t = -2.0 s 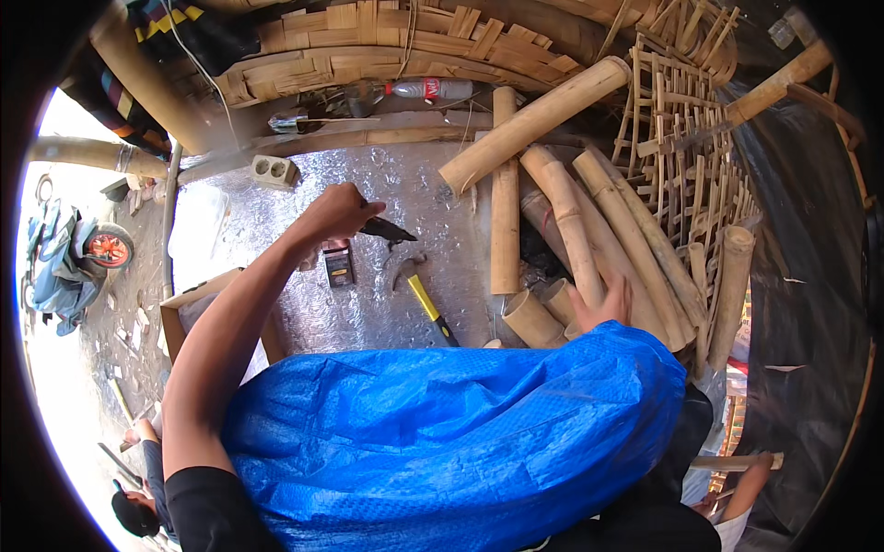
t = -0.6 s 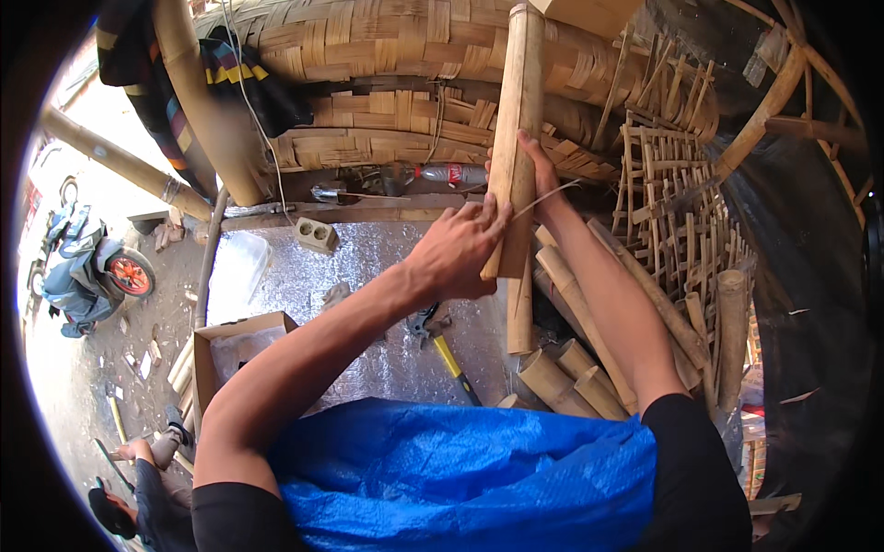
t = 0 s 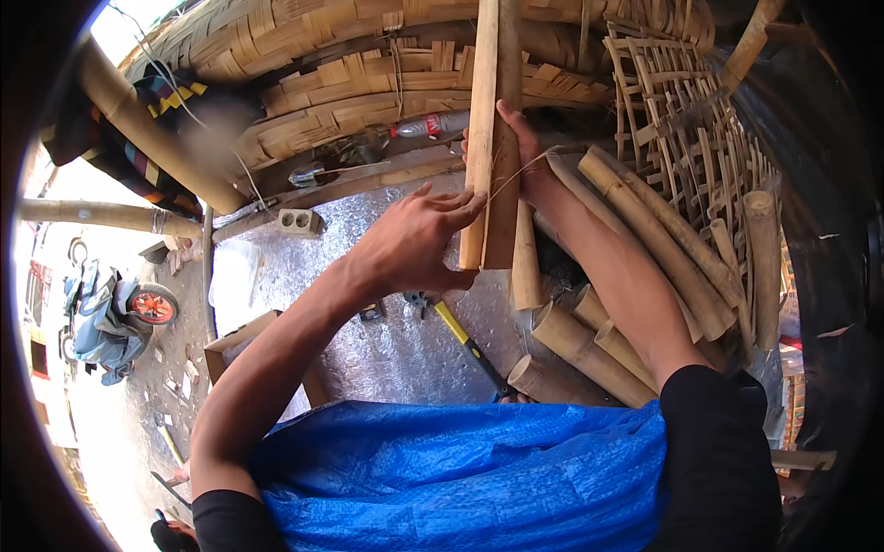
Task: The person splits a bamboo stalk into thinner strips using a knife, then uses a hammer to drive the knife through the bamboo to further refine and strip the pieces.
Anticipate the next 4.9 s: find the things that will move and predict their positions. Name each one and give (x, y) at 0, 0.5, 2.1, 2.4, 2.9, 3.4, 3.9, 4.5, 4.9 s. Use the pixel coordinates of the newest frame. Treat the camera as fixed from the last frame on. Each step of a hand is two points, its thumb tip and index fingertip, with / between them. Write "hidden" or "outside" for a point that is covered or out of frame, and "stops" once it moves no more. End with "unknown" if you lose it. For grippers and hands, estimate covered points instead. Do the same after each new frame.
thick split bamboo stalk: (496, 135) (493, 122) (476, 119) (503, 132) (502, 122) (505, 127) (468, 169) (393, 157) (384, 189)
thin bamboo strip: (481, 135) (467, 97) (352, 75) (340, 86) (436, 121) (506, 143) (517, 161) (453, 150) (484, 189)
left hand: (468, 273)/(481, 187) (417, 238)/(445, 155) (299, 176)/(285, 215) (278, 198)/(266, 235) (449, 258)/(421, 290) (494, 304)/(447, 308) (404, 93)/(434, 117) (408, 80)/(400, 88) (429, 174)/(402, 117)
right hand: (502, 101)/(472, 124) (498, 93)/(467, 113) (461, 131)/(460, 123) (491, 163)/(481, 149) (493, 162)/(484, 145) (516, 193)/(464, 156) (507, 254)/(431, 235) (443, 155)/(439, 161) (454, 177)/(472, 188)

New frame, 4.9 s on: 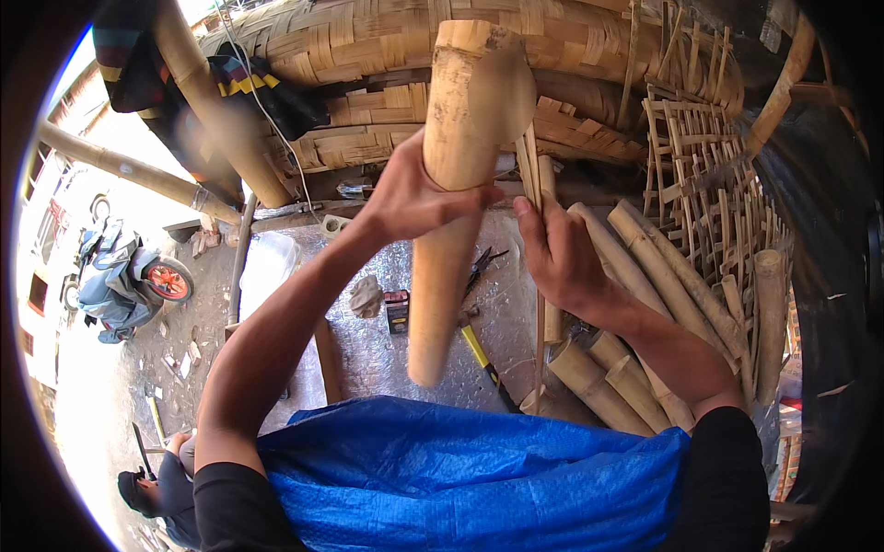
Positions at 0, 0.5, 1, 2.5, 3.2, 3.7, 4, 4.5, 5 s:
thick split bamboo stalk: (453, 207) (385, 198) (410, 192) (430, 128) (398, 184) (425, 163) (459, 208) (501, 256) (501, 256)
thin bamboo strip: (537, 221) (565, 206) (597, 186) (569, 175) (545, 179) (491, 170) (487, 242) (536, 162) (562, 176)
left hand: (499, 200)/(478, 149) (410, 220)/(413, 166) (443, 194)/(439, 154) (443, 159)/(467, 88) (445, 128)/(421, 84) (459, 125)/(466, 82) (484, 103)/(451, 42) (539, 96)/(536, 101) (588, 73)/(577, 77)
right hand: (515, 207)/(526, 219) (544, 219)/(561, 194) (568, 168)/(575, 187) (617, 104)/(605, 116) (531, 87)/(531, 102) (483, 148)/(475, 158) (487, 163)/(471, 163) (601, 186)/(595, 192) (452, 329)/(478, 335)

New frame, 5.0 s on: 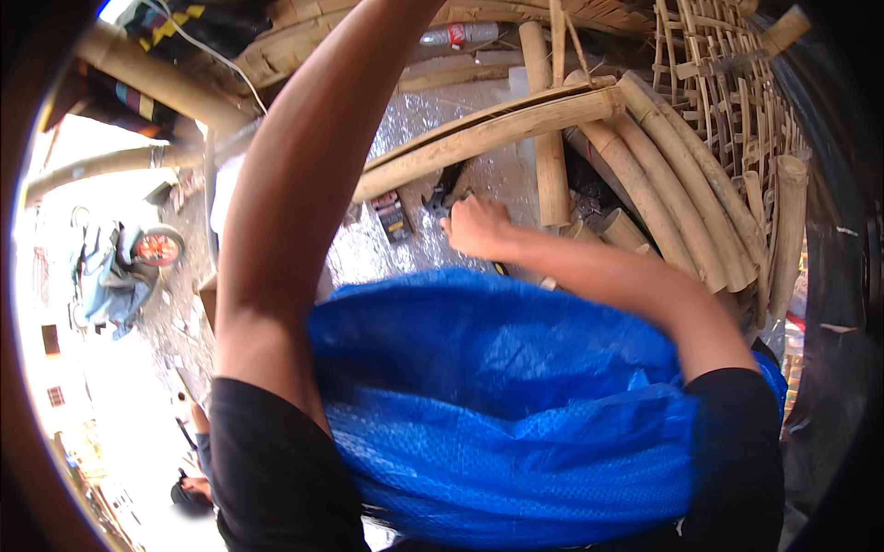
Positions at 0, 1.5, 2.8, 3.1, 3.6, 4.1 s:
black multi-tool knife: (446, 182) (532, 80) (527, 95) (511, 72) (556, 62) (517, 54)
thin bamboo strip: (557, 28) outside (527, 5) (509, 6) outside outside
right hand: (442, 221)/(472, 223) (489, 100)/(477, 115) (527, 74)/(498, 112) (495, 63)/(480, 99) (543, 51)/(516, 91) (492, 57)/(512, 89)

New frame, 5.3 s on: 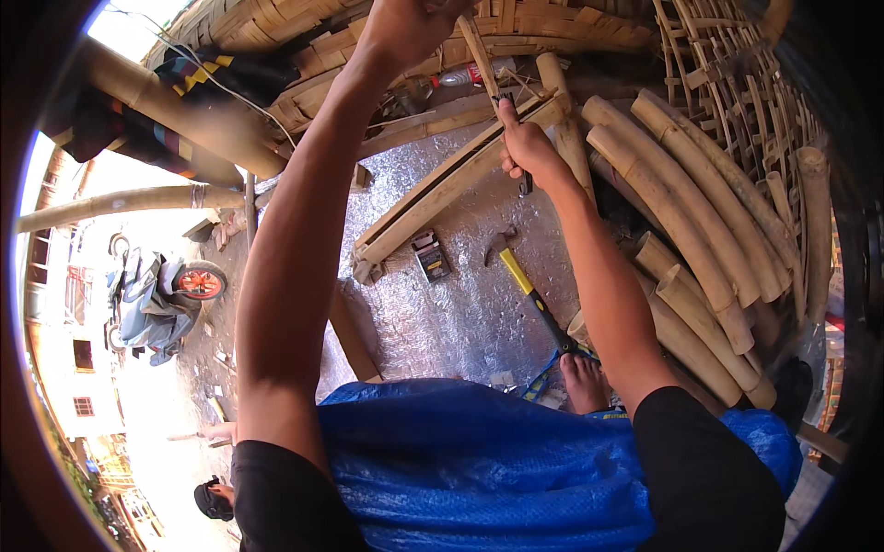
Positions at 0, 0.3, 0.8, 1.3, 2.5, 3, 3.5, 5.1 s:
black multi-tool knife: (510, 121) (528, 108) (526, 118) (516, 75) (495, 107) (501, 129) (479, 132) (542, 204)
thin bamboo strip: (471, 34) (498, 59) (485, 51) (443, 56) (397, 58) (420, 75) (428, 68) hidden
left hand: outside/(472, 6) outside outside outside outside outside outside unknown
right hand: (503, 100)/(513, 144) (506, 103)/(523, 137) (521, 97)/(532, 139) (493, 89)/(511, 132) (481, 98)/(511, 131) (497, 111)/(516, 157) (467, 111)/(478, 152) (541, 205)/(568, 191)

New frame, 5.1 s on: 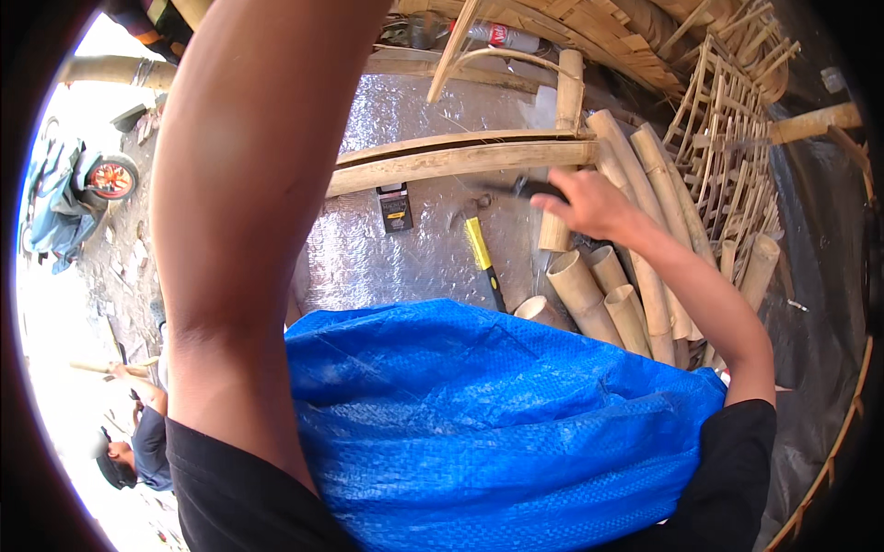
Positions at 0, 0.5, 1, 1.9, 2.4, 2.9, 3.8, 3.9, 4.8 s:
black multi-tool knife: (533, 189) (536, 122) (587, 154) (501, 188) (519, 170) (521, 192) (575, 167) (511, 188) (497, 186)
thin bamboo strip: hidden (545, 45) (537, 75) (579, 77) (572, 81) (565, 94) (555, 78) (573, 81) (565, 109)
right hand: (536, 192)/(559, 185) (527, 129)/(554, 138) (589, 168)/(566, 207) (502, 197)/(508, 222) (526, 180)/(514, 206) (520, 200)/(514, 219) (552, 188)/(532, 177) (516, 198)/(497, 207) (505, 196)/(483, 208)

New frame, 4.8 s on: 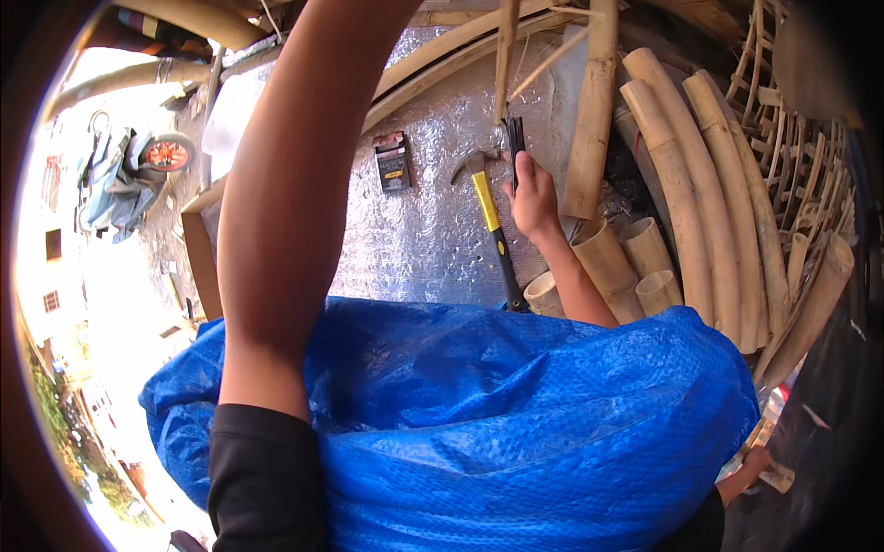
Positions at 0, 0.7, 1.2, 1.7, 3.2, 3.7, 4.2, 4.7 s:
black multi-tool knife: (515, 141) (523, 146) (511, 139) (515, 152) (509, 163) (626, 142) (523, 166) (537, 184)
thin bamboo strip: (508, 25) (501, 21) outside outside outside (413, 30) (425, 53) (392, 57)
right hand: (522, 151)/(500, 166) (533, 159)/(521, 172) (522, 156)/(515, 165) (501, 194)/(502, 174) (502, 186)/(513, 180) (621, 212)/(601, 175) (501, 203)/(528, 187) (520, 208)/(537, 201)

